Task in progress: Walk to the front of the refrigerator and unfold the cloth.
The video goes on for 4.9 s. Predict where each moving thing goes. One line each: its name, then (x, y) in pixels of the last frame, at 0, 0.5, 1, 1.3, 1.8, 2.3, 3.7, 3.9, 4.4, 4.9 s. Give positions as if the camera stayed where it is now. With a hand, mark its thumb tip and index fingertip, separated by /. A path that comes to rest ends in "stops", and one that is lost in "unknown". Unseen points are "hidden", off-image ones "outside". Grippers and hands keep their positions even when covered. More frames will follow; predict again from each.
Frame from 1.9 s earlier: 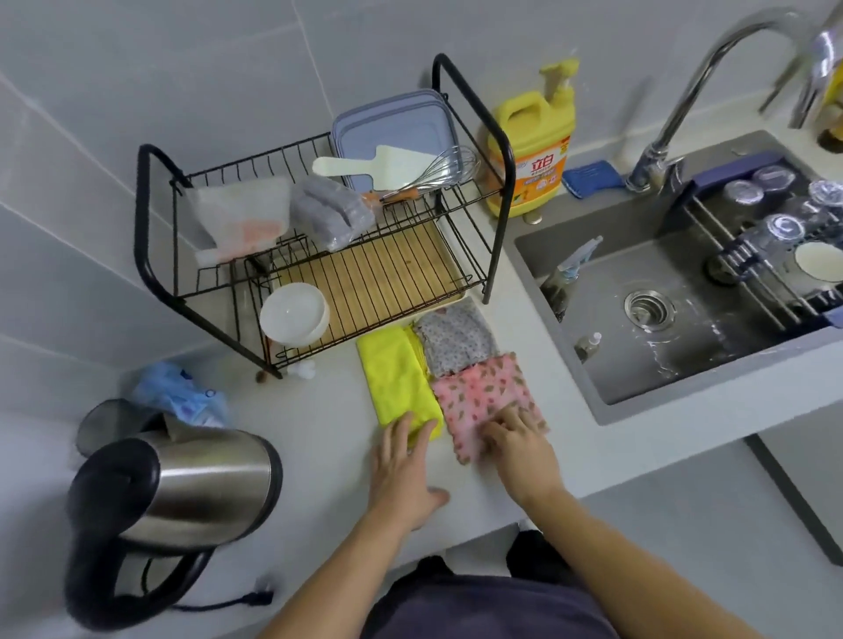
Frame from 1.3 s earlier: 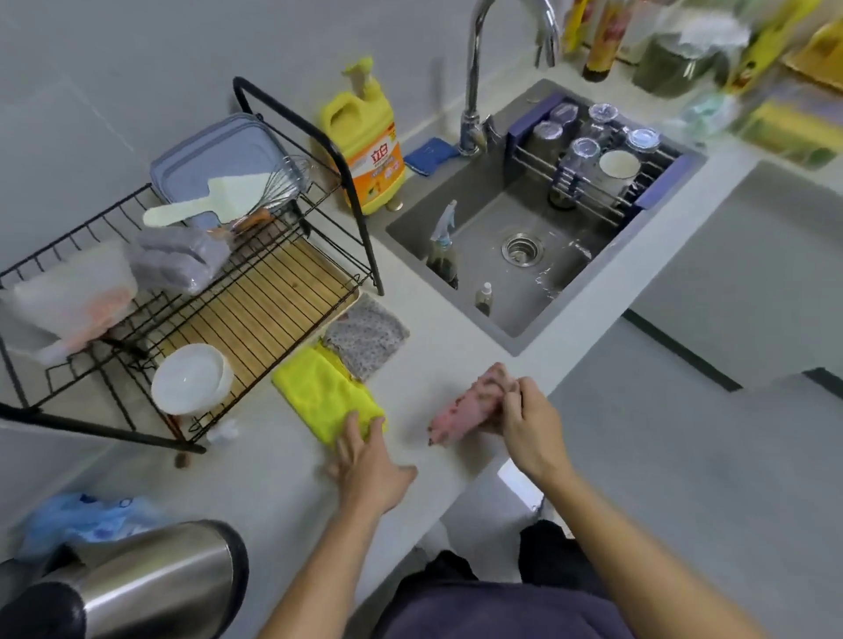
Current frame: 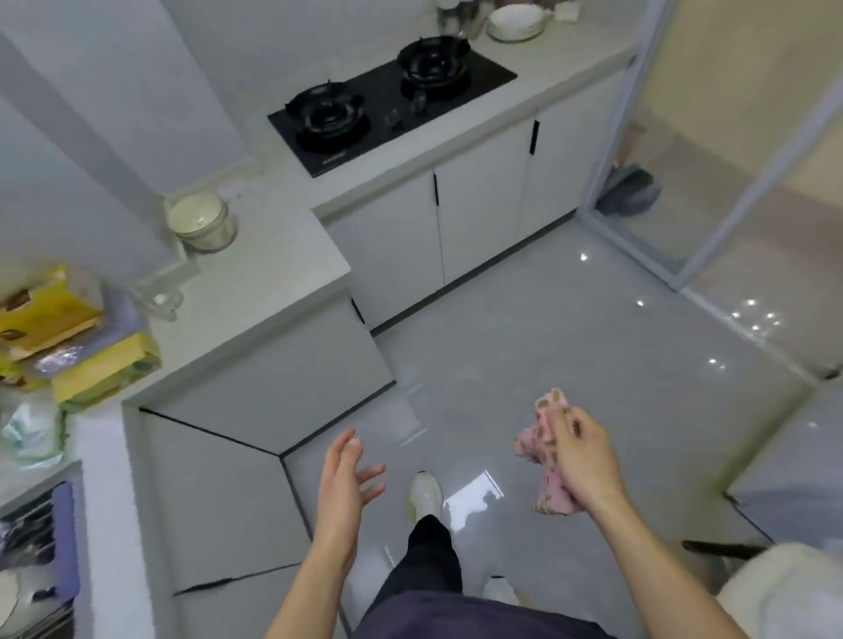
pink floral cloth: (547, 451) (549, 320) (662, 242) (730, 200) (804, 143) outside outside outside outside outside
left hand: (354, 442)/(355, 427) (416, 295)/(424, 287) (533, 208)/(540, 204) (599, 166)/(606, 162) (685, 110)/(690, 109) (783, 88)/(785, 93) outside outside outside outside
right hand: (556, 403)/(555, 440) (569, 302)/(561, 324) (671, 252)/(681, 256) (735, 209)/(735, 215) (813, 156)/(798, 167) outside outside outside outside outside

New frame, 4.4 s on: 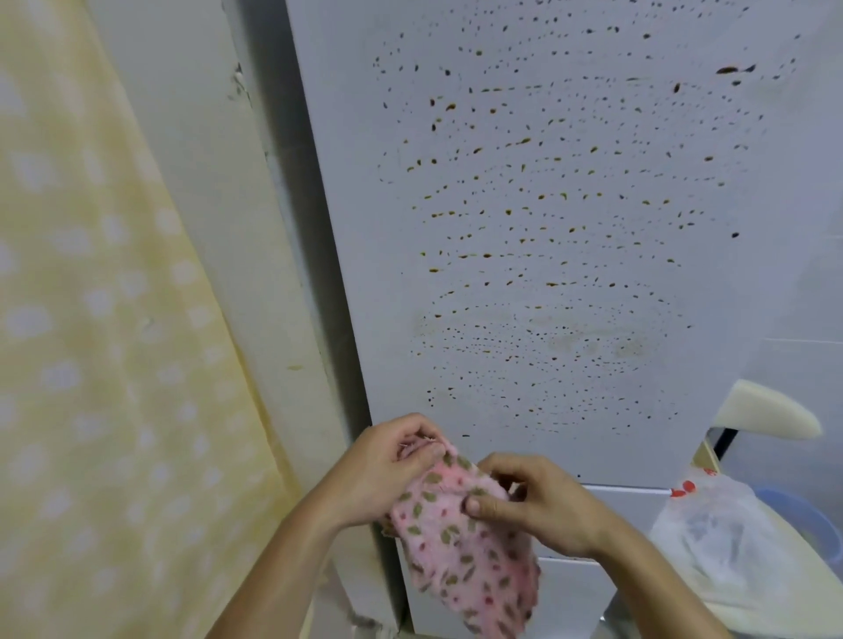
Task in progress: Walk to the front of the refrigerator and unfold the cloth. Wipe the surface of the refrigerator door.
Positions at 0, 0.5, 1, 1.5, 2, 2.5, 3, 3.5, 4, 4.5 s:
pink floral cloth: (458, 540) (453, 503) (452, 495) (446, 486) (469, 496) (465, 462) (467, 493) (465, 448) (422, 242) (363, 69)
left hand: (443, 444)/(447, 448) (448, 467)/(431, 468) (438, 432)/(453, 425) (417, 519)/(419, 437) (382, 461)/(376, 435) (379, 436)/(382, 435) (442, 419)/(448, 450) (460, 421)/(460, 407) (394, 236)/(390, 188) (247, 27)/outside
right hand: (463, 503)/(471, 490) (480, 426)/(497, 441) (495, 501)/(480, 429) (510, 460)/(500, 472) (524, 447)/(551, 408) (545, 436)/(552, 437) (478, 424)/(482, 442) (486, 417)/(480, 414) (415, 253)/(461, 222) (378, 33)/outside

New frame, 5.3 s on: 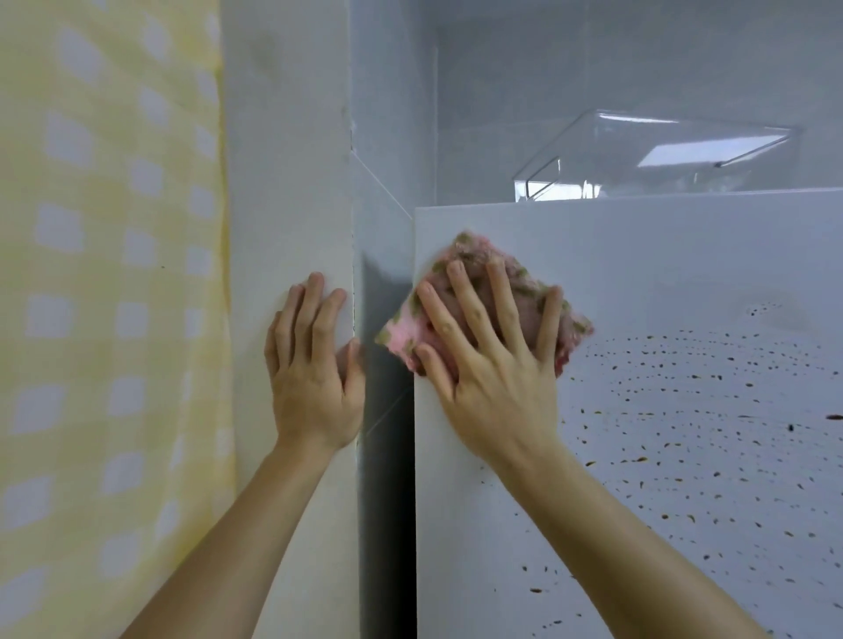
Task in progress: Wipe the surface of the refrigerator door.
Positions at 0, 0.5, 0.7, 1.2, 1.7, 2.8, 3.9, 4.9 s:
pink floral cloth: (485, 314) (481, 376) (486, 379) (468, 276) (520, 354) (599, 426) (678, 227) (771, 362)
left hand: (349, 338)/(332, 291) (352, 335)/(336, 290) (352, 334)/(336, 290) (354, 338)/(333, 289) (355, 343)/(335, 291) (355, 342)/(335, 292) (503, 349)/(487, 301) (560, 336)/(550, 284)
right hand: (431, 342)/(439, 281) (427, 386)/(462, 326) (430, 394)/(462, 326) (417, 274)/(443, 210) (470, 347)/(498, 285) (553, 411)/(593, 355) (638, 196)/(683, 140) (723, 348)/(776, 288)

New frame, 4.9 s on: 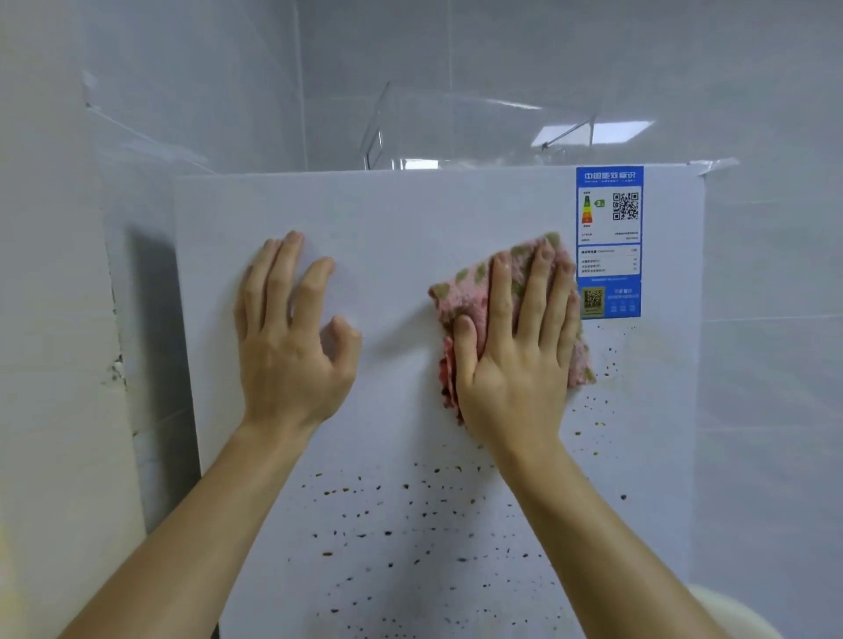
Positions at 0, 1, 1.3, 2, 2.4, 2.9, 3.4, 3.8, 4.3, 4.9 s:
pink floral cloth: (511, 324) (605, 272) (623, 288) (661, 275) (656, 300) (627, 396) (542, 261) (520, 299) (415, 396) (329, 375)
left hand: (333, 309)/(321, 258) (385, 310)/(380, 258) (386, 310)/(381, 259) (385, 308)/(380, 261) (386, 307)/(379, 261) (385, 310)/(380, 262) (333, 309)/(331, 258) (327, 316)/(328, 259) (299, 329)/(303, 272) (242, 364)/(243, 287)
right hand: (473, 314)/(516, 257) (573, 242)/(620, 193) (591, 264)/(638, 215) (638, 256)/(685, 208) (648, 268)/(703, 235) (594, 377)/(642, 328) (508, 251)/(543, 192) (462, 308)/(487, 236) (373, 400)/(378, 339) (285, 376)/(298, 316)

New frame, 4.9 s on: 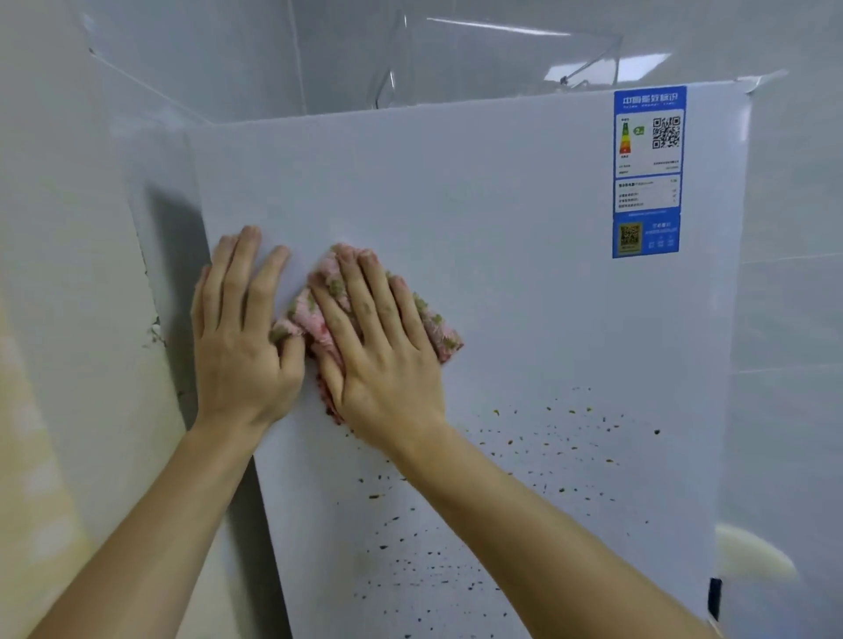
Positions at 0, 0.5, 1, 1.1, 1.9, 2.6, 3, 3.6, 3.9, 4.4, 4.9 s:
pink floral cloth: (365, 327) (373, 241) (364, 324) (342, 253) (307, 291) (352, 432) (387, 417) (435, 349) (448, 452) (475, 353) (507, 399)
left hand: (278, 320)/(272, 241) (279, 324)/(255, 261) (275, 345)/(245, 276) (255, 341)/(236, 272) (203, 345)/(204, 282) (243, 391)/(243, 327) (297, 382)/(266, 332) (322, 383)/(306, 327) (331, 383)/(306, 327) (344, 393)/(329, 333) (392, 394)/(385, 335)
right hand: (322, 329)/(331, 269) (337, 228)/(365, 164) (321, 314)/(319, 251) (287, 232)/(298, 166) (274, 286)/(260, 222) (344, 415)/(331, 357) (352, 413)/(367, 355) (409, 338)/(429, 284) (417, 444)/(423, 389) (444, 341)/(470, 285) (479, 384)/(490, 330)

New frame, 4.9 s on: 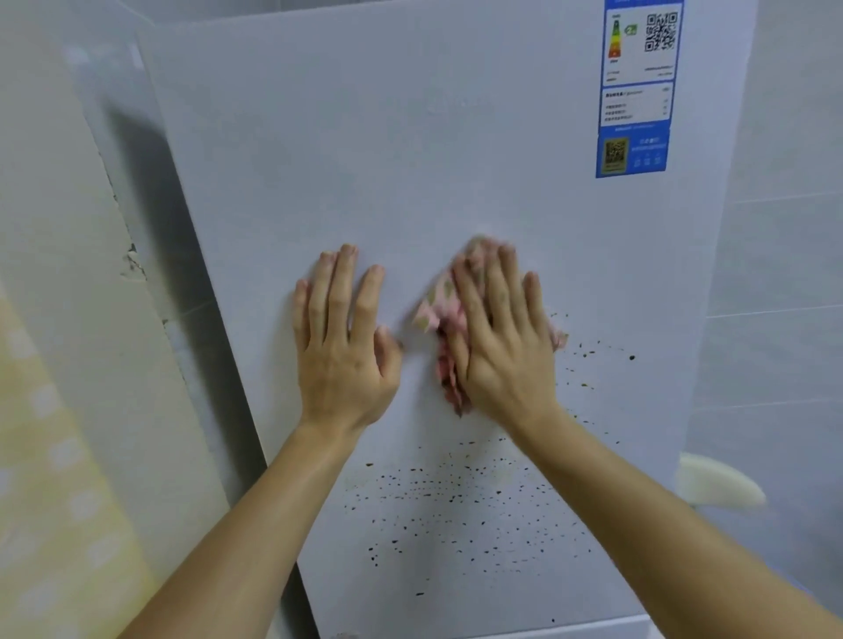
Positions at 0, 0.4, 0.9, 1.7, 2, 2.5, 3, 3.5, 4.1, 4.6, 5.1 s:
pink floral cloth: (485, 324) (511, 347) (543, 261) (609, 291) (624, 351) (658, 351) (687, 179) (648, 357) (504, 377) (505, 278) (489, 327)
left hand: (373, 322)/(363, 262) (371, 324)/(364, 262) (402, 321)/(401, 258) (437, 319)/(432, 252) (442, 314)/(431, 251) (461, 308)/(439, 248) (463, 307)/(439, 249) (462, 307)/(437, 250) (389, 326)/(371, 272) (378, 329)/(361, 275) (367, 332)/(357, 275)
right hand: (457, 310)/(469, 256) (483, 339)/(503, 285) (522, 244)/(548, 185) (587, 282)/(617, 229) (597, 339)/(615, 286) (639, 329)/(664, 282) (686, 150)/(729, 100) (626, 346)/(642, 300) (487, 384)/(464, 347) (504, 267)/(508, 215) (490, 314)/(464, 275)

